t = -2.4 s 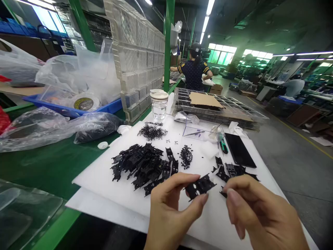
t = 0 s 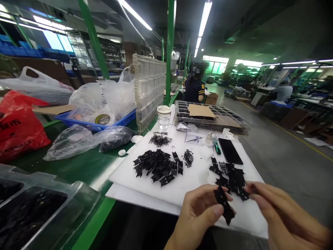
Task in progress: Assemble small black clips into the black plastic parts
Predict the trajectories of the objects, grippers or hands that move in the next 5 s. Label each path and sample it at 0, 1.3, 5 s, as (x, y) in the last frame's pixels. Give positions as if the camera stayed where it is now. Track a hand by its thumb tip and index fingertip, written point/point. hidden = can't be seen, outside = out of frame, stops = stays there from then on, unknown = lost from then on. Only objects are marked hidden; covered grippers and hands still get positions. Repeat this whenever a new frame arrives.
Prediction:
black plastic plate part: (224, 204) (239, 211) (227, 198)
left hand: (225, 209)/(224, 192) (233, 223)/(235, 201) (222, 204)/(226, 194)
right hand: (251, 196)/(254, 185) (245, 223)/(253, 216) (237, 206)/(233, 201)

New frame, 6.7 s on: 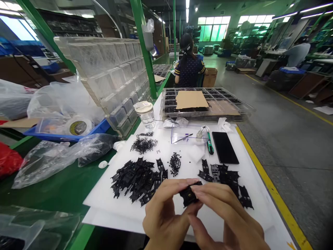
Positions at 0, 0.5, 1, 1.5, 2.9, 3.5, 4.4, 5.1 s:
black plastic plate part: (190, 194) (195, 186) (191, 185) (188, 183) (192, 199) (194, 200) (195, 201) (195, 196)
left hand: (201, 201)/(188, 188) (203, 193)/(192, 180) (200, 193)/(190, 178) (192, 189)/(190, 174) (199, 214)/(201, 184) (198, 213)/(205, 186) (195, 208)/(205, 185) (196, 203)/(206, 180)
right hand: (198, 204)/(195, 196) (197, 196)/(196, 180) (196, 193)/(192, 180) (192, 190)/(188, 182) (204, 204)/(191, 197) (199, 205)/(196, 198) (197, 205)/(196, 199) (198, 200)/(197, 196)

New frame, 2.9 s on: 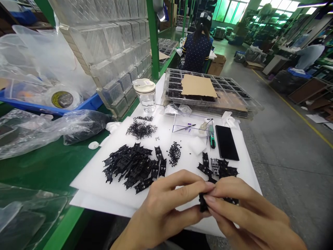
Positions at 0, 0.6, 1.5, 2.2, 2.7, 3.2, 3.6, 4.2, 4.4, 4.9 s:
black plastic plate part: (203, 201) (205, 202) (205, 203) (206, 197) (206, 192) (205, 192) (202, 195) (205, 195) (206, 203) (208, 209)
left hand: (207, 216)/(218, 187) (206, 215)/(222, 189) (203, 209)/(223, 188) (204, 203)/(224, 183) (205, 202)/(224, 181) (210, 208)/(223, 178) (207, 208)/(219, 178) (200, 203)/(217, 180) (208, 217)/(222, 186) (206, 219)/(228, 195)
right hand: (214, 205)/(207, 202) (207, 206)/(211, 202) (206, 207)/(211, 203) (207, 201)/(211, 199) (206, 196)/(212, 193) (210, 199)/(213, 197) (216, 203)/(209, 200) (215, 203)/(210, 198) (210, 208)/(213, 208) (209, 212)/(215, 213)

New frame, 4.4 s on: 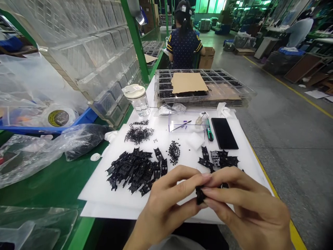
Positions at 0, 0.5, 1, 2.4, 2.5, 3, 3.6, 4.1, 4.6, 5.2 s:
black plastic plate part: (200, 194) (204, 200) (198, 192) outside outside (170, 241) (198, 153) (177, 124) (192, 132) (199, 133)
white glue squeeze bottle: hidden hidden hidden (198, 216) (198, 216) (212, 201) hidden hidden hidden hidden
left hand: (205, 207)/(212, 177) (205, 210)/(219, 184) (200, 203)/(208, 176) outside outside unknown
right hand: (206, 199)/(204, 199) (206, 203)/(208, 202) (208, 210)/(199, 193) (200, 205)/(207, 186) (195, 190)/(203, 171) (202, 192)/(197, 178) unknown

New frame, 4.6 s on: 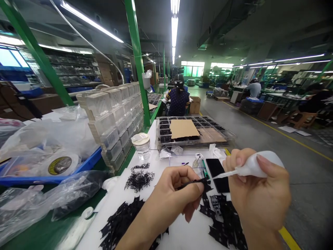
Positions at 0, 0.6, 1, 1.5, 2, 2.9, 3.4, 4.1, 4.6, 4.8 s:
black plastic plate part: (197, 185) (201, 186) (201, 188) (202, 189) (203, 190) (203, 189) (204, 189) (178, 171) (162, 184) (163, 192)
white glue squeeze bottle: (260, 165) (263, 172) (264, 174) (267, 177) (271, 179) (271, 182) (270, 182) (276, 181) (200, 236) (198, 236)
left hand: (205, 185)/(198, 191) (208, 187)/(202, 196) (209, 187)/(202, 196) (211, 189)/(204, 199) (212, 192)/(204, 200) (210, 188)/(203, 199) (211, 189)/(204, 198) (186, 169)/(179, 181) (168, 180)/(160, 195) (168, 187)/(159, 203)
right hand: (257, 156)/(241, 170) (261, 164)/(245, 176) (261, 164)/(244, 176) (263, 166)/(246, 178) (265, 168)/(249, 180) (268, 172)/(251, 186) (267, 172)/(251, 186) (268, 176)/(261, 165) (197, 238)/(195, 232) (199, 239)/(196, 232)

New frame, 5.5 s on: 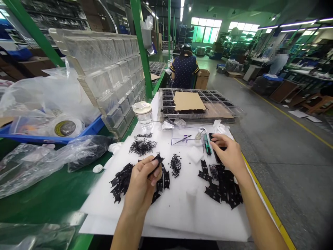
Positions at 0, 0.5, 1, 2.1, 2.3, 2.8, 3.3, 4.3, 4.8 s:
black plastic plate part: (155, 164) (166, 170) (172, 166) (173, 168) (173, 168) (174, 168) (171, 169) (166, 165) (172, 183)
thin applicator stick: (201, 133) (201, 131) (195, 146) (193, 159) (193, 159) (194, 156) (204, 137) (196, 135) (196, 135)
left hand: (160, 159)/(152, 173) (174, 164)/(165, 175) (178, 162)/(171, 176) (179, 165)/(173, 177) (179, 164)/(173, 178) (178, 165)/(173, 177) (176, 165)/(171, 178) (169, 166)/(173, 163) (179, 182)/(177, 174)
right hand: (212, 142)/(212, 138) (203, 129)/(204, 130) (214, 140)/(213, 140) (209, 154)/(209, 153) (208, 154)/(207, 152) (206, 152)/(206, 150) (215, 135)/(217, 135) (211, 132)/(211, 127) (178, 169)/(198, 187)

